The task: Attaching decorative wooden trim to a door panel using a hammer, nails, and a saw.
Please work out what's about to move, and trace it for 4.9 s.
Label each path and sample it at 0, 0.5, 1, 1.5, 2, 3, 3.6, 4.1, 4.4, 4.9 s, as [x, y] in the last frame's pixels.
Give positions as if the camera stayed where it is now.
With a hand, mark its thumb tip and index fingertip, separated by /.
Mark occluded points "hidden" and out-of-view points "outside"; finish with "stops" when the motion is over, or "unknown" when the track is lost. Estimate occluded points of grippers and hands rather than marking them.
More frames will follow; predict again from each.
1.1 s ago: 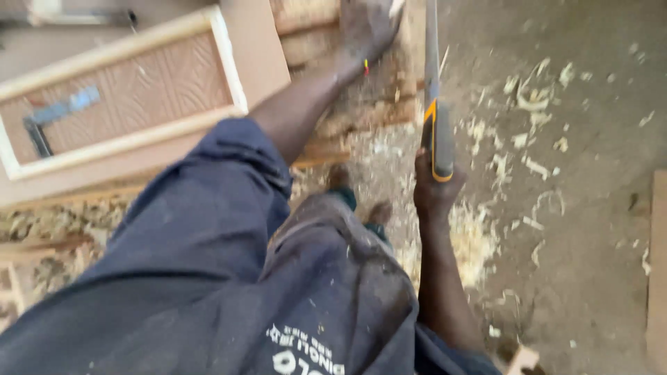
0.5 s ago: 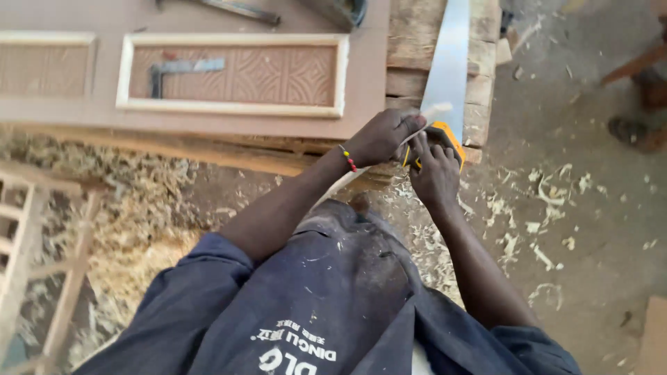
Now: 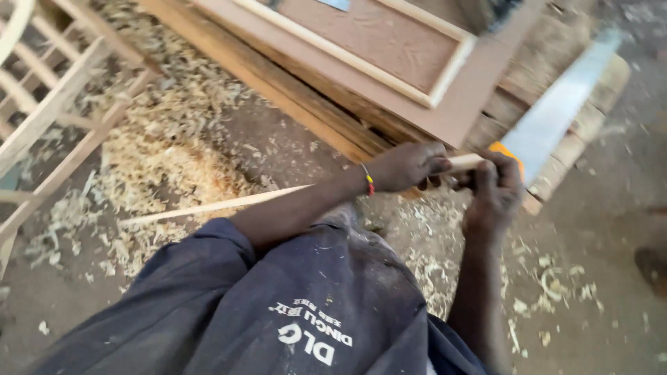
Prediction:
long thin wooden trim strip: [297, 192] [236, 130] [144, 75] outside outside outside outside outside outside outside
left hand: [445, 160]/[441, 167] [212, 146]/[209, 151] [173, 67]/[173, 73] outside outside outside outside outside outside outside
right hand: [483, 157]/[480, 149] [408, 30]/[405, 32] [393, 41]/[398, 21] [275, 8]/outside outside outside outside outside outside outside

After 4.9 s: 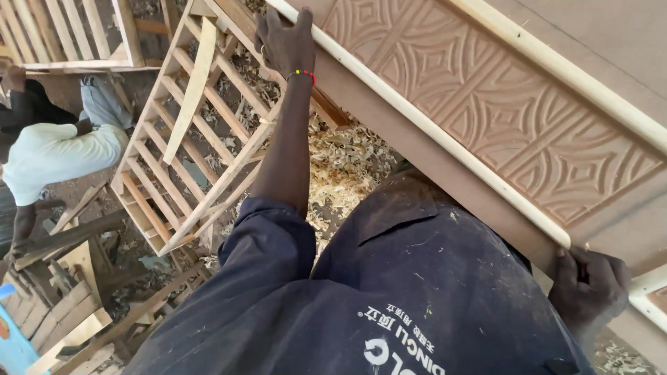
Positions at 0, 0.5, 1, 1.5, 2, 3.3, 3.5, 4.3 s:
long thin wooden trim strip: [380, 90] [382, 100] [380, 104] [385, 107] [391, 107] [382, 105] [377, 102] [386, 111]
left hand: [307, 15]/[269, 9] [298, 27]/[261, 19] [293, 31]/[256, 22] [282, 27]/[251, 20] [284, 30]/[256, 18] [297, 32]/[259, 25] [293, 31]/[256, 26] [286, 34]/[268, 25]

